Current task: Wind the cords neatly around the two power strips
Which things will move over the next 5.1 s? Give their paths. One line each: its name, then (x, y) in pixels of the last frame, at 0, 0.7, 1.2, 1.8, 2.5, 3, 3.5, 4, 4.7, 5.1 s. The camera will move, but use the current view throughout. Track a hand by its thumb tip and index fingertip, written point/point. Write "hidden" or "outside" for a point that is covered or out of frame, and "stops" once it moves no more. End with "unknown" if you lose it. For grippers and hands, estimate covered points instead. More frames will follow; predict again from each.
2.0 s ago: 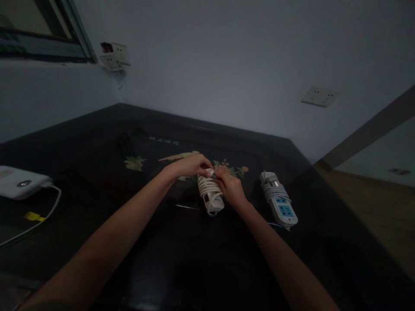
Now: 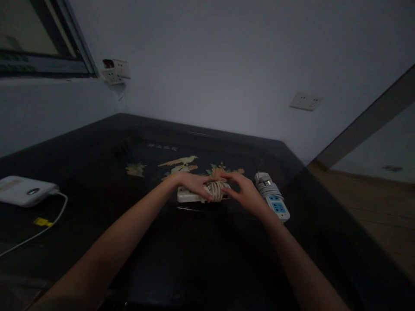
white power strip with red switch and wound cord: (204, 192) (222, 201) (217, 197) (217, 199) (215, 197) (215, 199) stops
left hand: (211, 200)/(217, 182) (228, 219)/(220, 182) (220, 212)/(214, 190) (216, 204)/(216, 198) (213, 204)/(215, 197) (212, 206)/(215, 196) (215, 208)/(217, 196) (215, 210)/(217, 197) stops
right hand: (222, 189)/(219, 179) (227, 211)/(226, 207) (224, 212)/(228, 208) (227, 213)/(227, 208) (227, 217)/(226, 215) (230, 218)/(228, 215) (231, 217)/(230, 215) (232, 214)/(234, 213) (229, 216)/(234, 217) (230, 215)/(234, 217)

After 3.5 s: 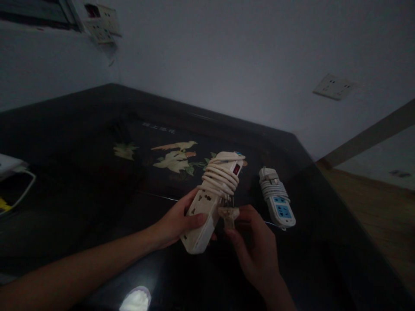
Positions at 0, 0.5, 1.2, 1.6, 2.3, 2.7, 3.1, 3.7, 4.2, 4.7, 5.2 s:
white power strip with red switch and wound cord: (212, 200) (213, 199) (213, 202) (214, 202) (213, 202) (213, 204) (214, 204) (216, 206) (215, 206) (214, 200) (245, 200)
left hand: (209, 218)/(214, 196) (209, 219)/(214, 197) (210, 222)/(215, 198) (210, 222)/(215, 197) (211, 224)/(214, 198) (210, 221)/(215, 199) (211, 224)/(217, 199) (211, 232)/(219, 200) (212, 227)/(217, 198) (217, 215)/(212, 196) (254, 218)/(241, 197)
right hand: (229, 227)/(228, 225) (230, 223)/(233, 223) (226, 224)/(232, 228) (227, 225)/(233, 229) (228, 225)/(231, 228) (227, 225)/(232, 228) (228, 228)/(233, 231) (232, 230)/(233, 234) (231, 225)/(233, 222) (233, 210)/(231, 212) (266, 204)/(262, 208)

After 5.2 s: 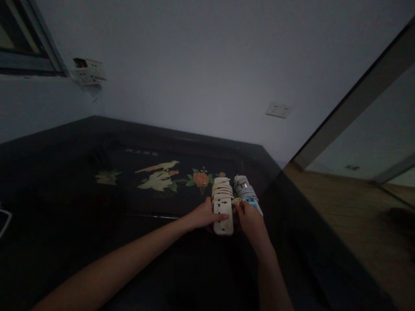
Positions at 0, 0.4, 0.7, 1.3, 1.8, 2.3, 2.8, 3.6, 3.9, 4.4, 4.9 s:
left hand: (228, 217)/(219, 203) (233, 214)/(223, 204) (235, 210)/(225, 206) (192, 201)/(196, 184) (182, 227)/(200, 217) (183, 227)/(200, 230) (183, 226)/(199, 234) stops
right hand: (238, 205)/(237, 209) (242, 204)/(242, 206) (243, 203)/(245, 198) (201, 214)/(202, 188) (157, 255)/(158, 218) (157, 252)/(158, 220) (158, 249)/(157, 221) stops

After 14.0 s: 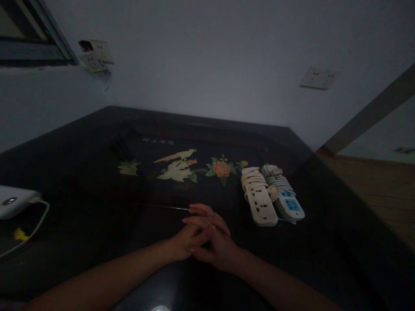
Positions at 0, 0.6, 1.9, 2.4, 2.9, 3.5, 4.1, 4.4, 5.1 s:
white power strip with red switch and wound cord: (259, 195) (259, 195) (259, 195) (256, 195) (246, 192) (214, 194) (224, 211) (223, 210) (220, 205)
left hand: (217, 234)/(229, 239) (218, 234)/(229, 238) (213, 215)/(220, 202) (218, 221)/(224, 218) (217, 222)/(224, 222) (219, 218)/(219, 211) (224, 235)/(230, 225) (218, 225)/(225, 220) (215, 217)/(222, 214)
right hand: (186, 254)/(182, 223) (186, 255)/(182, 224) (278, 190)/(278, 200) (261, 204)/(266, 206) (256, 200)/(259, 193) (221, 227)/(232, 203) (241, 215)/(243, 208) (238, 215)/(245, 208) (236, 216)/(241, 198)

